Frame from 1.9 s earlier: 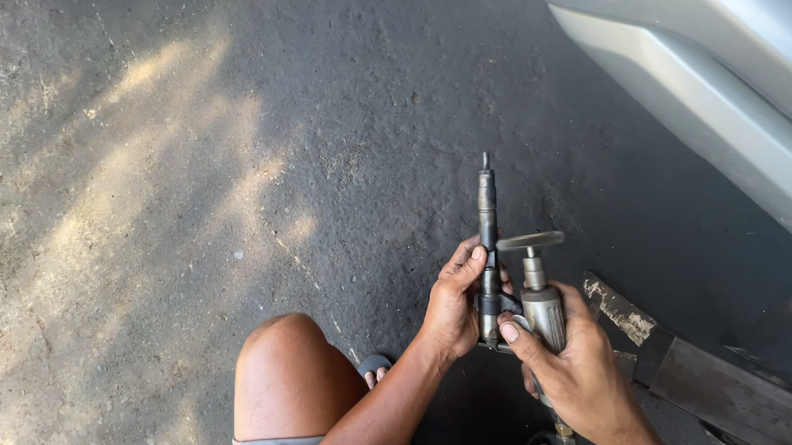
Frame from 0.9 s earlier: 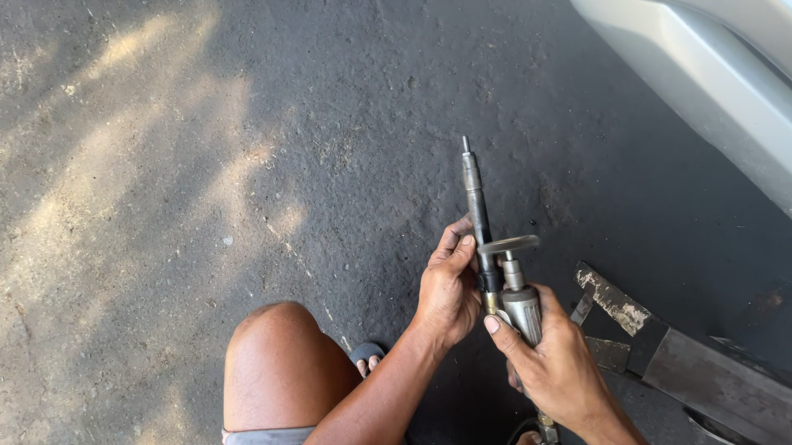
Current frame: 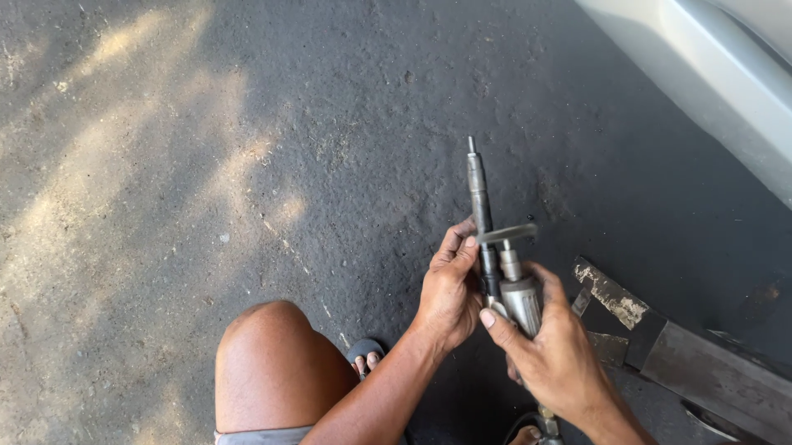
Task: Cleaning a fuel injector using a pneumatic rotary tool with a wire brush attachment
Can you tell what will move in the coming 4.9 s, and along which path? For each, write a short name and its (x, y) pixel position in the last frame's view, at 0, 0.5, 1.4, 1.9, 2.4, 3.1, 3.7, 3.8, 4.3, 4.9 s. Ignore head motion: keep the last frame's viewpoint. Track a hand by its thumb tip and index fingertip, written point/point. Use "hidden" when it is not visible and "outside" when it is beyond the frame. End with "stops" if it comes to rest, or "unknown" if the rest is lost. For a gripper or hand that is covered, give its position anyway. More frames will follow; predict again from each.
metal fuel injector: (484, 232) (493, 229) (502, 241) (508, 249) (512, 256) (510, 255) (503, 254) (499, 255) (495, 253) (490, 246)
pneumatic rotary tool with wire brush: (521, 304) (544, 300) (533, 306) (545, 293) (557, 282) (566, 282) (560, 284) (556, 288) (543, 300) (535, 306)
left hand: (475, 238)/(483, 225) (483, 237)/(488, 219) (497, 250)/(494, 228) (503, 258)/(505, 237) (503, 261)/(512, 246) (500, 257)/(516, 245) (493, 241)/(525, 239) (488, 240)/(506, 246) (483, 240)/(497, 243) (477, 236)/(489, 238)
right hand: (487, 318)/(514, 271) (509, 308)/(538, 264) (497, 317)/(528, 265) (510, 302)/(540, 254) (522, 290)/(552, 245) (529, 287)/(561, 245) (524, 291)/(554, 247) (520, 297)/(552, 248) (505, 314)/(540, 256) (500, 321)/(534, 259)

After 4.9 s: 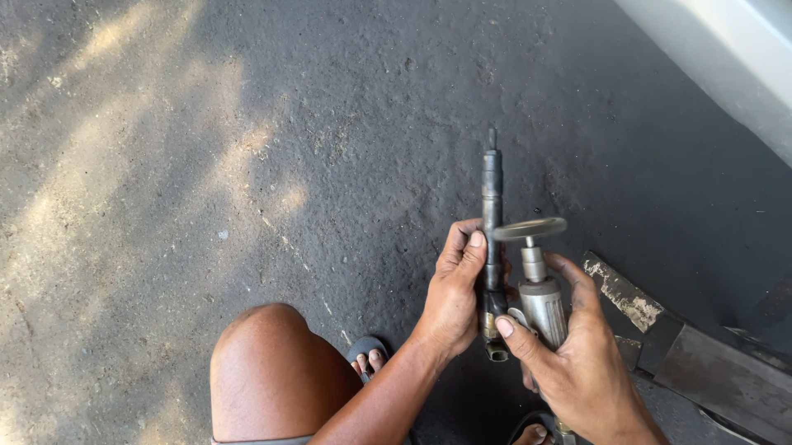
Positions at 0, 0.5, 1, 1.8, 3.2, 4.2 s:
metal fuel injector: (494, 245) (484, 234) (488, 224) (493, 225) (506, 261) (504, 264)
pneumatic rotary tool with wire brush: (542, 309) (532, 318) (541, 313) (546, 308) (568, 296) (547, 298)
left hand: (480, 235)/(493, 236) (471, 225)/(481, 227) (480, 230)/(480, 221) (480, 231)/(487, 223) (497, 246)/(510, 258) (497, 248)/(502, 253)
right hand: (504, 326)/(540, 259) (497, 336)/(531, 268) (503, 329)/(535, 263) (508, 324)/(544, 259) (529, 311)/(562, 249) (512, 305)/(549, 251)

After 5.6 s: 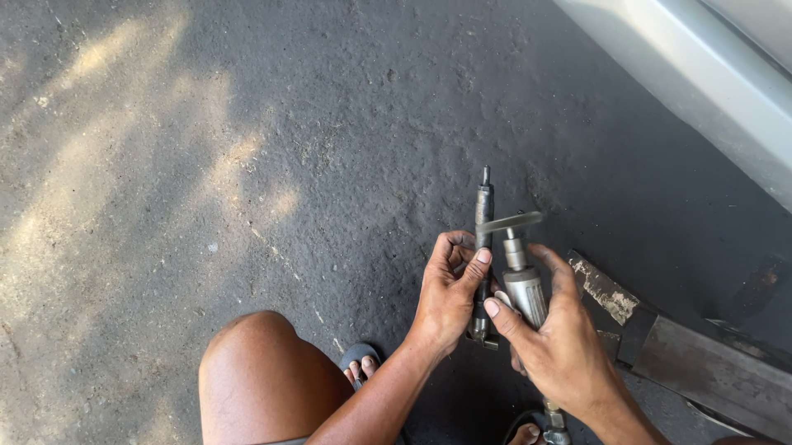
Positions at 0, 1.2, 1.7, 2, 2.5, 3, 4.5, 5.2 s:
metal fuel injector: (483, 257) (489, 262) (485, 258) (488, 265) (492, 270) (498, 274) (497, 287) (495, 284)
pneumatic rotary tool with wire brush: (525, 295) (537, 289) (531, 292) (535, 285) (544, 281) (551, 275) (534, 272) (535, 271)
left hand: (487, 252)/(478, 249) (497, 265)/(479, 262) (494, 260)/(478, 256) (497, 268)/(479, 266) (502, 273)/(485, 269) (504, 274)/(495, 266) (504, 279)/(495, 278) (501, 273)/(494, 271)
right hand: (492, 306)/(524, 250) (501, 298)/(538, 244) (496, 302)/(532, 248) (499, 294)/(536, 242) (504, 286)/(545, 238) (514, 280)/(551, 231) (500, 275)/(539, 231) (500, 276)/(540, 233)

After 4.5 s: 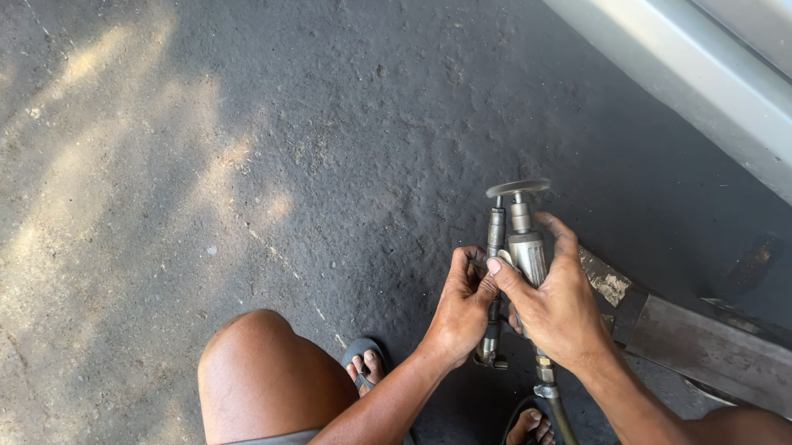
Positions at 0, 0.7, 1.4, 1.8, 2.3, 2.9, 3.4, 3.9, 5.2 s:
metal fuel injector: (493, 277) (490, 274) (486, 270) (486, 271) (484, 271) (483, 270) (482, 271) (480, 270) (477, 266)
left hand: (499, 268)/(490, 268) (496, 262)/(488, 261) (491, 260)/(484, 255) (490, 261)/(484, 255) (486, 259)/(484, 256) (482, 254)/(483, 253) (481, 253)/(485, 253) (472, 245)/(482, 249) (473, 245)/(479, 243)

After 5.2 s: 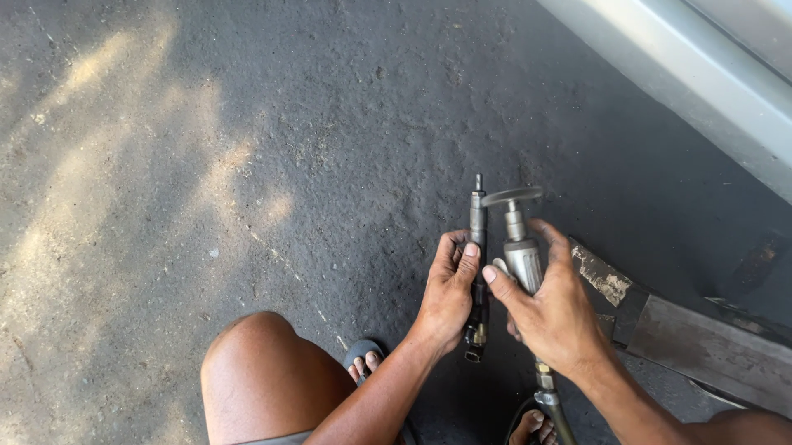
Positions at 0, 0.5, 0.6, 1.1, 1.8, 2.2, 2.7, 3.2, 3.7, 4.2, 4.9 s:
metal fuel injector: (478, 267) (479, 268) (481, 269) (486, 268) (473, 255) (477, 257) (478, 257) (459, 241) (457, 241) stops
pneumatic rotary tool with wire brush: (522, 266) (520, 268) (525, 265) (525, 264) (507, 281) (510, 279) (511, 280) (503, 287) stops
left hand: (474, 246)/(480, 244) (476, 247)/(477, 245) (476, 247)/(484, 245) (477, 245)/(490, 242) (461, 233)/(470, 229) (463, 235)/(468, 228) (464, 236)/(472, 230) (441, 217)/(447, 213) (438, 215)/(441, 212) (436, 215)/(438, 209) (436, 212)/(437, 207)
right hand: (489, 273)/(525, 226) (486, 276)/(522, 228) (491, 271)/(529, 225) (492, 270)/(528, 225) (475, 291)/(510, 239) (475, 289)/(512, 238) (477, 290)/(514, 238) (471, 299)/(507, 245) stops

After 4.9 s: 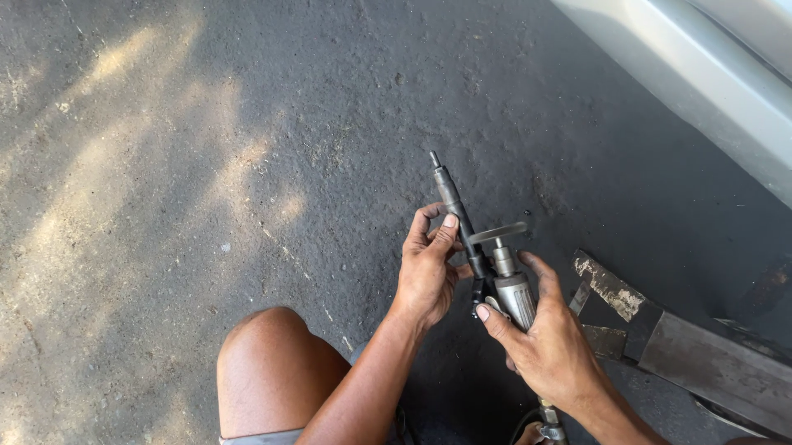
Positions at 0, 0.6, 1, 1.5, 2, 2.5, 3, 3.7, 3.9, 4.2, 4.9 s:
metal fuel injector: (470, 244) (475, 248) (473, 246) (487, 257) (491, 260) (498, 277) (497, 278) (498, 277) (498, 282) stops
pneumatic rotary tool with wire brush: (515, 299) (517, 297) (514, 301) (525, 289) (534, 285) (542, 278) (542, 277) (545, 272) (540, 272) (526, 276) (531, 275)
left hand: (453, 218)/(453, 214) (461, 224)/(458, 220) (459, 221)/(456, 218) (475, 234)/(471, 228) (481, 237)/(479, 231) (491, 249)/(498, 248) (492, 249)/(499, 247) (495, 248)/(501, 248) (496, 251)/(501, 251) stops
right hand: (483, 311)/(520, 257) (485, 309)/(524, 254) (481, 313)/(518, 257) (491, 300)/(526, 246) (498, 294)/(535, 241) (506, 286)/(547, 236) (506, 287)/(546, 235) (510, 278)/(551, 232) (506, 278)/(545, 231) (495, 286)/(533, 235) (496, 282)/(533, 234)

